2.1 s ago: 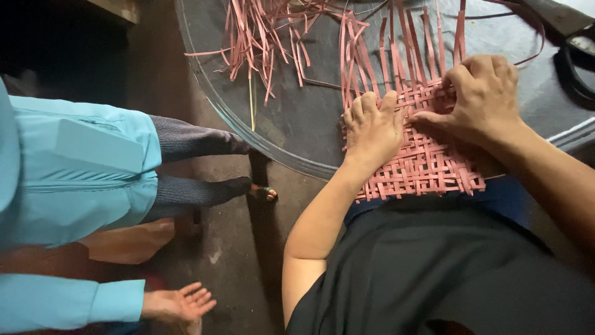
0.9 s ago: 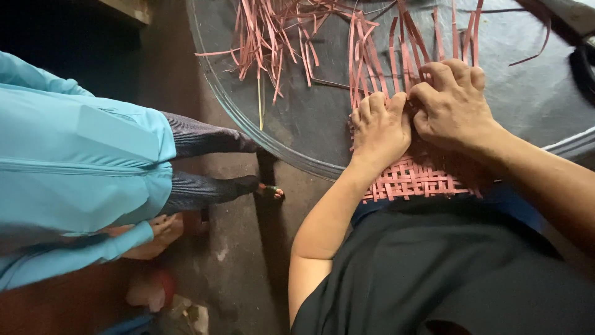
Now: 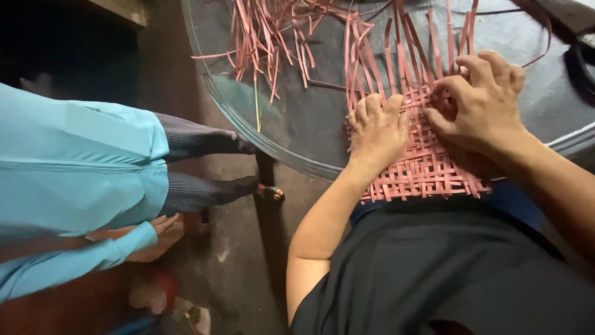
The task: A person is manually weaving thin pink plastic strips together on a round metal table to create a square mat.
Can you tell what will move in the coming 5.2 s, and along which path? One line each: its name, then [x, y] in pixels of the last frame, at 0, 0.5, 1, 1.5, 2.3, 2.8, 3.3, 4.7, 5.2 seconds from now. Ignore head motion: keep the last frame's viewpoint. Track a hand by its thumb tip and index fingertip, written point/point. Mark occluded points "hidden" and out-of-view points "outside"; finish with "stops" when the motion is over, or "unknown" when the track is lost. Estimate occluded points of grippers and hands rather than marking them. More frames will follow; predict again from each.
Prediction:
pink woven mat: [416, 143] [417, 143] [416, 143] [419, 139] [426, 137] [415, 135] [383, 134] stops
left hand: [408, 114]/[399, 103] [408, 115]/[399, 104] [409, 116]/[398, 102] [409, 117]/[408, 103] [468, 125]/[472, 85] [457, 128]/[466, 88] [438, 131]/[444, 96] [435, 130]/[444, 98] [423, 138]/[444, 99]
right hand: [425, 116]/[439, 94] [422, 118]/[439, 97] [422, 121]/[439, 95] [477, 62]/[478, 48] [472, 57]/[484, 35] [478, 91]/[467, 78] [472, 96]/[467, 94] [496, 34]/[504, 44] [464, 117]/[447, 99]

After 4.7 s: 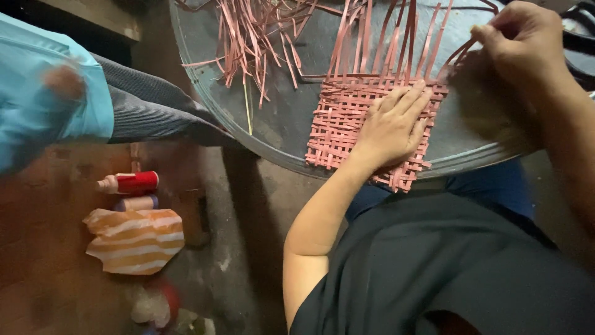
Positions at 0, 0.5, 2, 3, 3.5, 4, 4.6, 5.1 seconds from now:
left hand: [424, 122]/[431, 90] [413, 132]/[431, 91] [414, 125]/[415, 111] [419, 122]/[425, 116] [419, 122]/[422, 114] [421, 119]/[426, 108] [419, 119]/[429, 94] [419, 115]/[433, 97]
right hand: [477, 25]/[485, 34] [450, 107]/[433, 90] [447, 86]/[444, 85] [440, 80]/[446, 76] [436, 87]/[438, 80] [443, 86]/[439, 82] [439, 102]/[436, 95] [462, 100]/[446, 91]

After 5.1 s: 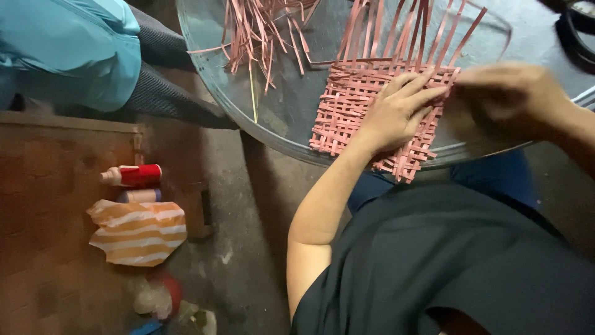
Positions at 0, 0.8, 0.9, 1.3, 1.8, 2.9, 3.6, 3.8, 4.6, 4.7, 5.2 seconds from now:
pink woven mat: [382, 115] [383, 114] [383, 114] [381, 112] [380, 110] [376, 97] [376, 97] [376, 97] [377, 103] stops
left hand: [431, 106]/[446, 87] [429, 106]/[436, 76] [427, 105]/[436, 70] [417, 98]/[433, 72] [428, 152]/[410, 119] [403, 140]/[411, 126] [398, 143]/[409, 128] [397, 145]/[408, 128] [405, 146]/[411, 130] stops
right hand: [477, 91]/[460, 82] [447, 119]/[434, 109] [443, 123]/[428, 116] [437, 117]/[427, 117] [430, 117]/[428, 111] [421, 120]/[431, 118] [421, 122]/[429, 115] [426, 116]/[428, 114] [449, 136]/[425, 111] [449, 141]/[424, 114] [449, 126]/[441, 99]

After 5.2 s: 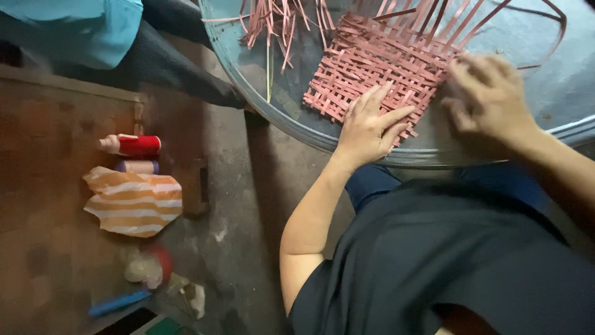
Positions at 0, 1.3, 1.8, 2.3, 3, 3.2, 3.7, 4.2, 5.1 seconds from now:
pink woven mat: [379, 76] [371, 88] [361, 74] [359, 71] [360, 72] [358, 74] stops
left hand: [403, 124]/[412, 108] [432, 103]/[419, 66] [396, 110]/[412, 84] [396, 107]/[407, 87] [398, 104]/[403, 95] [400, 103]/[399, 92] [400, 105]/[393, 79] [398, 106]/[393, 76] [395, 109]/[391, 97]
right hand: [451, 105]/[445, 74] [467, 32]/[484, 20] [443, 96]/[441, 87] [433, 80]/[427, 75] [434, 80]/[434, 84] [432, 79]/[433, 82] [427, 81]/[427, 82] [420, 81]/[423, 83] [430, 80]/[419, 83]

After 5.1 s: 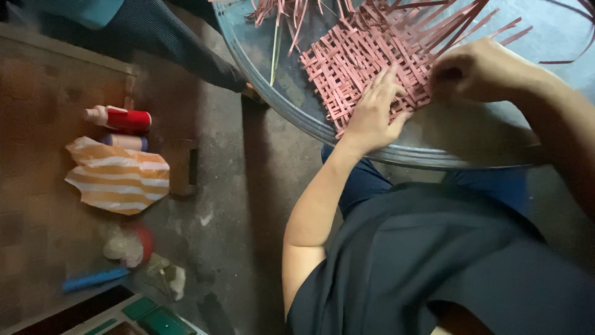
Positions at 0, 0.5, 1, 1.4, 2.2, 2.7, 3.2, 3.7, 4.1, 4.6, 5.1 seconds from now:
left hand: [408, 114]/[405, 101] [408, 114]/[404, 109] [406, 120]/[398, 117] [406, 118]/[402, 114] [399, 108]/[404, 107] [420, 111]/[430, 93] [415, 116]/[427, 94] [419, 116]/[427, 92] [419, 114]/[427, 90] [417, 109]/[425, 89] [412, 115]/[422, 93]
right hand: [449, 88]/[437, 90] [454, 77]/[451, 66] [444, 94]/[453, 92] [441, 94]/[451, 91] [448, 90]/[460, 91] [449, 86]/[465, 89] [426, 140]/[437, 91] [422, 142]/[432, 91] [477, 74]/[480, 57] [484, 54]/[486, 48] [470, 77]/[460, 62]

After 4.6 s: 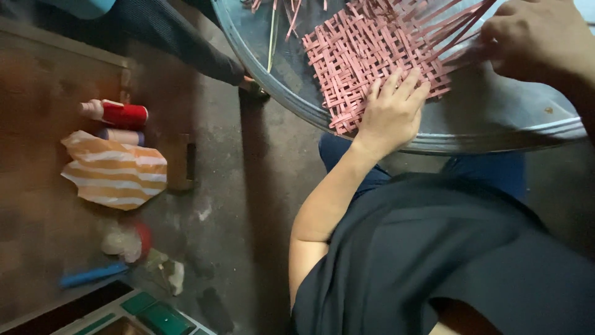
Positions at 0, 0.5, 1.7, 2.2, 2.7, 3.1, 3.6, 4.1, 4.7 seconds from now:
left hand: [419, 104]/[427, 83] [414, 111]/[424, 88] [415, 107]/[416, 91] [414, 107]/[417, 92] [412, 106]/[417, 94] [416, 108]/[417, 94] [412, 108]/[416, 93] [410, 109]/[414, 96] [408, 112]/[413, 98]
right hand: [487, 46]/[488, 40] [473, 71]/[462, 55] [446, 67]/[449, 72] [439, 69]/[450, 74] [431, 73]/[444, 79] [437, 72]/[446, 73] [433, 67]/[442, 68] [433, 60]/[439, 68] [433, 65]/[436, 71]

